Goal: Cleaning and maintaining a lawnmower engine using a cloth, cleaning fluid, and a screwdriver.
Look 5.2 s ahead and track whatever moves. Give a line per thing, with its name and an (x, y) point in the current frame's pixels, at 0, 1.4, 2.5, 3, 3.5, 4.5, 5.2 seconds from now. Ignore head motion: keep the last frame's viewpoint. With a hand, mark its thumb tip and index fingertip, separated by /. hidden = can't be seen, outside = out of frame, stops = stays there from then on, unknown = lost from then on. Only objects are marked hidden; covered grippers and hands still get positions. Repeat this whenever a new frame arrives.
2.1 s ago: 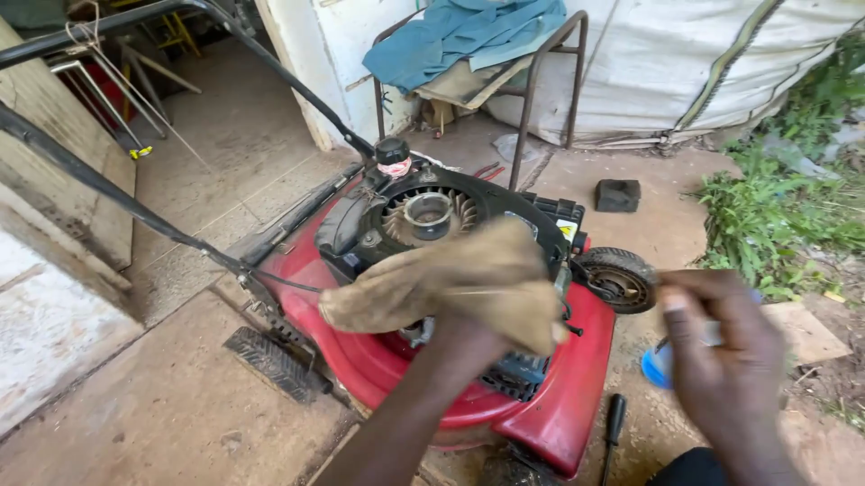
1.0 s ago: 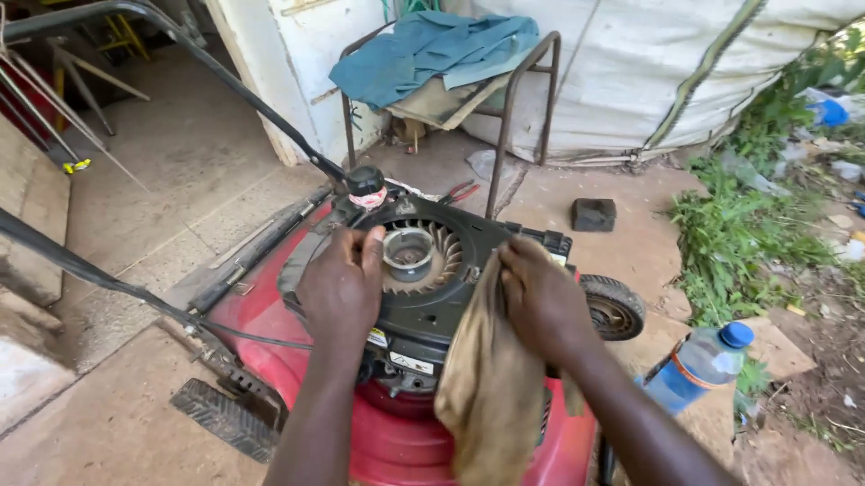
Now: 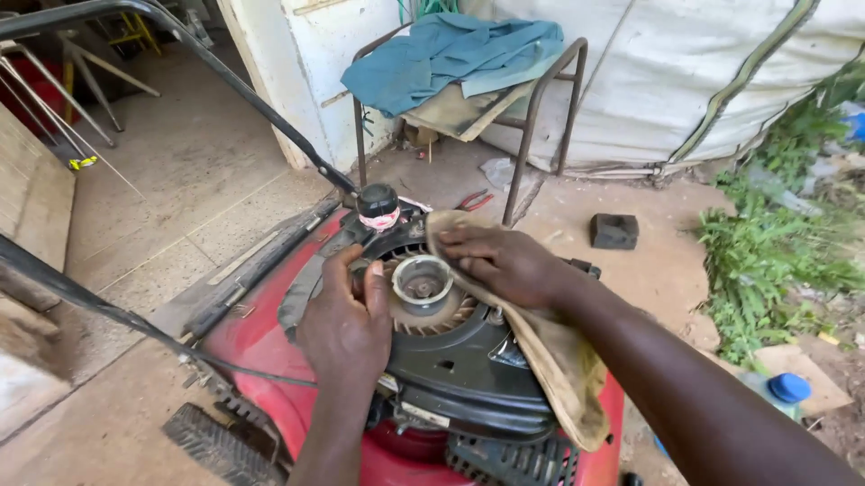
tan cleaning cloth: (541, 337) (545, 345) (610, 371) (543, 381) (515, 357) (459, 334) (477, 352)
left hand: (378, 265)/(358, 244) (375, 268)/(350, 246) (378, 273)/(358, 251) (376, 265)/(351, 245) (294, 237)/(303, 223) (297, 239)/(302, 225) (310, 241)/(300, 225)
right hand: (471, 256)/(449, 242) (465, 476)/(491, 363) (545, 393)/(590, 341) (427, 467)/(439, 383) (425, 424)/(399, 371) (349, 434)/(351, 352) (411, 460)/(396, 392)

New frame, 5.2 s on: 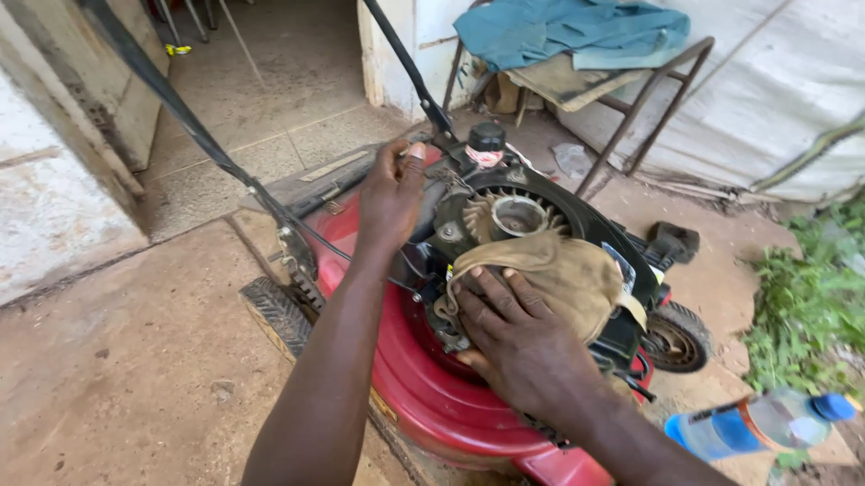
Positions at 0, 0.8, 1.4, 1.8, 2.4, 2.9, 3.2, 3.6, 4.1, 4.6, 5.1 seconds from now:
tan cleaning cloth: (547, 283) (531, 326) (627, 373) (569, 345) (596, 303) (614, 322) (607, 351) (465, 314) (460, 256) stops
black-handled screwdriver: (645, 474) (645, 474) (645, 474) (645, 474) (645, 474) (645, 474) (645, 474) (645, 474) (645, 474) outside (642, 461)
left hand: (417, 154)/(403, 142) (414, 150)/(398, 142) (425, 151)/(409, 148) (418, 150)/(399, 148) (427, 154)/(403, 147) (410, 140)/(390, 136) (399, 161)/(401, 159) (423, 274)/(429, 258) (449, 220)/(447, 183) (430, 199)/(409, 183) (424, 212)/(436, 205)
right hand: (466, 358)/(464, 301) (483, 366)/(498, 299) (540, 412)/(608, 370) (581, 266)/(613, 245) (562, 184)/(544, 184) (600, 247)/(584, 245) (603, 311)/(605, 289) (443, 321)/(425, 267) (741, 377)/(733, 358) (611, 453)/(614, 456) (637, 448)/(651, 465)

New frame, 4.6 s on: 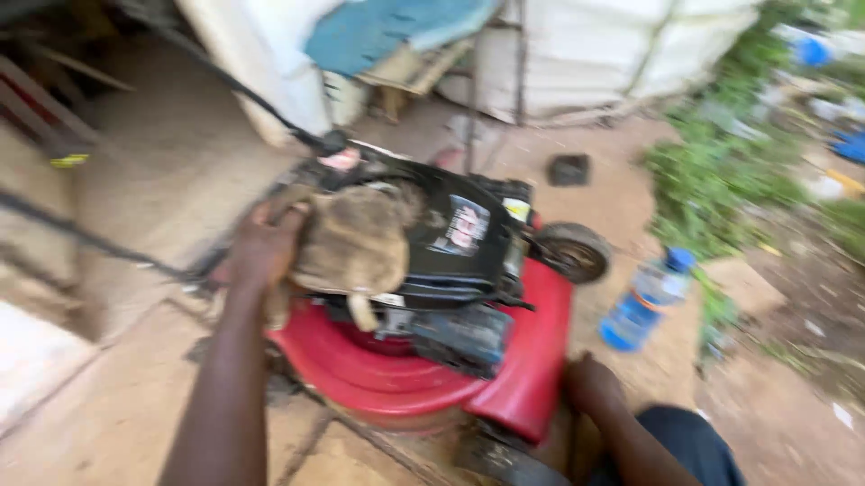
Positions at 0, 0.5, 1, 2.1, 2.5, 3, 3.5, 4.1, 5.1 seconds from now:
tan cleaning cloth: (345, 246) (338, 247) (337, 250) (338, 241) (344, 229) (339, 238) (343, 225) (347, 242) (350, 236)
black-handled screwdriver: (570, 429) (597, 374) (639, 275) (359, 265) (321, 285) (364, 268) (337, 277) (324, 285) (399, 214)
left hand: (298, 211)/(283, 204) (290, 223)/(301, 214) (308, 206)/(315, 183) (306, 234)/(308, 221) (302, 226)/(300, 197) (308, 236)/(310, 229) (310, 236)/(312, 229) (299, 233)/(303, 224) (331, 224)/(313, 206)
right hand: (574, 379)/(580, 381) (589, 365)/(608, 375) (578, 261)/(596, 221) (349, 288)/(331, 274) (310, 292)/(305, 288) (327, 279)/(321, 271) (321, 282)/(309, 272) (296, 303)/(286, 290) (383, 221)/(376, 221)

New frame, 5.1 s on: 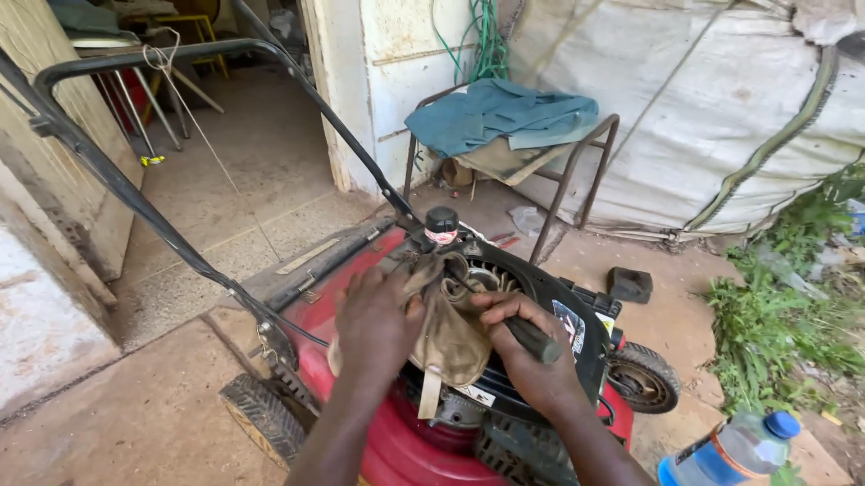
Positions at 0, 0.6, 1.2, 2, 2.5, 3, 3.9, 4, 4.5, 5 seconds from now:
tan cleaning cloth: (439, 324) (450, 322) (440, 300) (447, 316) (437, 282) (433, 305) (432, 302) (430, 302) (420, 311) (422, 310)
black-handled screwdriver: (511, 321) (515, 318) (472, 345) (509, 336) (585, 326) (580, 328) (578, 335) stops
left hand: (424, 308)/(409, 284) (439, 308)/(438, 281) (434, 303)/(431, 275) (434, 299)/(424, 275) (406, 199)/(408, 186) (421, 243)/(413, 231) (431, 241)/(419, 238) (434, 231)/(425, 225) (457, 236)/(454, 229) (451, 229)/(444, 223)
right hand: (494, 325)/(490, 325) (489, 333)/(488, 330) (458, 352)/(460, 344) (484, 352)/(493, 348) (614, 315)/(605, 309) (593, 317)/(582, 314) (582, 324)/(575, 326) (581, 329)/(574, 330) stops

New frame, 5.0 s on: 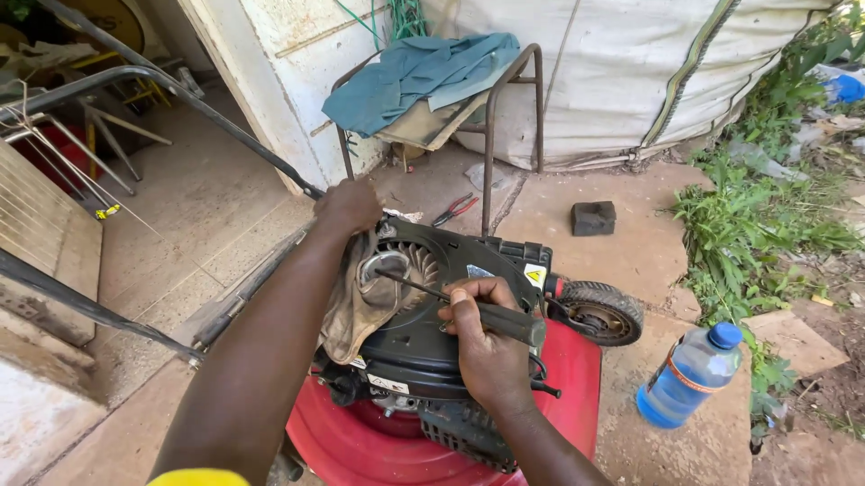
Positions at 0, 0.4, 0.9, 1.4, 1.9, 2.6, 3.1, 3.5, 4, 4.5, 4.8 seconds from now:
tan cleaning cloth: (357, 300) (358, 298) (357, 290) (350, 290) (341, 291) (346, 283) (137, 295) (279, 311) (285, 316) (282, 325) (269, 339)
left hand: (363, 211)/(359, 207) (376, 200)/(370, 193) (377, 207)/(382, 202) (367, 202)/(353, 205) (294, 222)/(302, 216) (329, 234)/(320, 204) (83, 259)/(88, 235) (298, 285)/(314, 276) (298, 294)/(310, 286) (294, 303)/(302, 286) (293, 297)/(306, 293)

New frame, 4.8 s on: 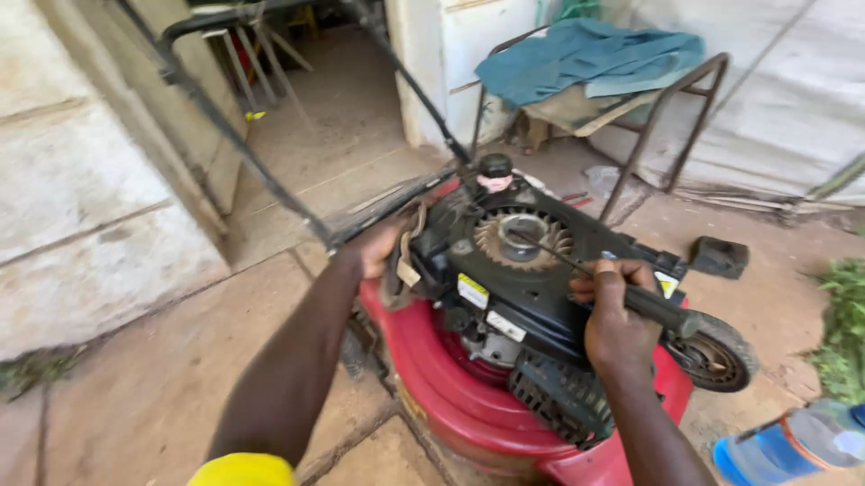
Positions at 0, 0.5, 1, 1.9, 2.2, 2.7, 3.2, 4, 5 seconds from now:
tan cleaning cloth: (401, 257) (356, 255) (369, 394) (388, 302) (393, 277) (408, 358) (403, 345) (363, 268) (383, 263)
black-handled screwdriver: (603, 281) (606, 284) (606, 287) (612, 288) (610, 292) (610, 287) (608, 292) (610, 290) (616, 295)
left hand: (434, 227)/(440, 229) (320, 267)/(326, 249) (321, 350)/(323, 341) (427, 288)/(428, 286) (434, 262)/(439, 265) (437, 354)/(434, 344) (429, 348)/(416, 338) (405, 269)/(397, 262) (417, 251)/(416, 238)

